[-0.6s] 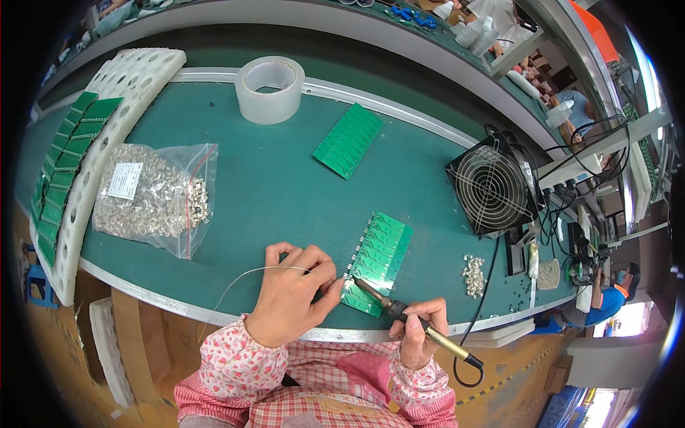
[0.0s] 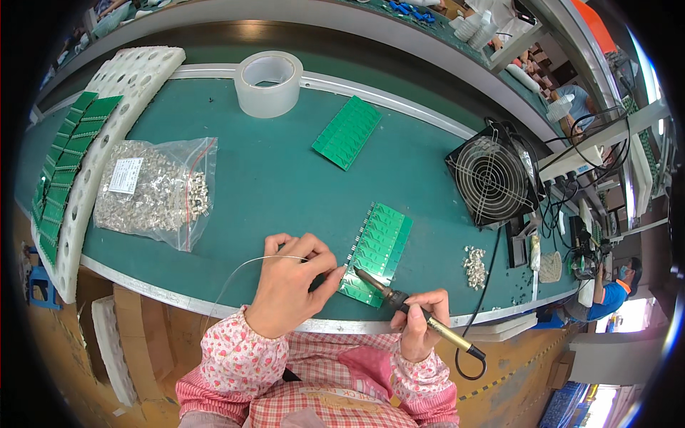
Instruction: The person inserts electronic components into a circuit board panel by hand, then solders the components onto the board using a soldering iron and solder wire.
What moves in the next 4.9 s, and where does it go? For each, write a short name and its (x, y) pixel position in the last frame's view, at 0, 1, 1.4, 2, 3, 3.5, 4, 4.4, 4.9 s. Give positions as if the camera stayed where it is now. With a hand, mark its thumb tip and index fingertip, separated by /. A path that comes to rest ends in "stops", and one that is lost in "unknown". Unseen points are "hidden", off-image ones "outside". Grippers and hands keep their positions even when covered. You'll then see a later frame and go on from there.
soldering iron: (413, 310) (412, 319) (415, 315) (410, 318) (411, 317) (416, 324) (410, 324) stops
left hand: (338, 271)/(327, 274) (335, 279)/(327, 279) (335, 278)/(326, 277) (337, 278)/(332, 275) (334, 279)/(333, 273) (329, 281)/(324, 278) (331, 289)/(323, 286) stops
right hand: (414, 306)/(414, 300) (408, 314)/(411, 308) (414, 312)/(415, 306) (406, 315)/(408, 309) (408, 312)/(410, 307) (418, 320)/(417, 314) (408, 319)/(408, 314) stops

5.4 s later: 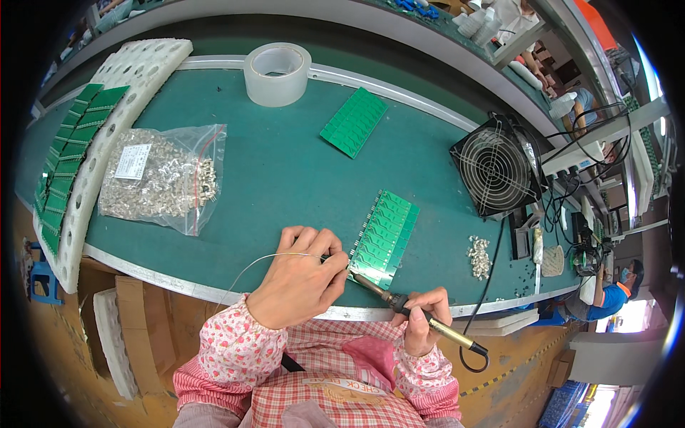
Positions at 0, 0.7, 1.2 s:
soldering iron: (414, 311) (404, 309) (420, 229)
solder wire: (280, 254) (306, 300) (276, 277)
left hand: (340, 273)/(338, 268) (355, 319)/(349, 315) (294, 279)/(291, 294)
right hand: (411, 307)/(412, 301) (378, 316)/(387, 309) (392, 239)/(412, 207)

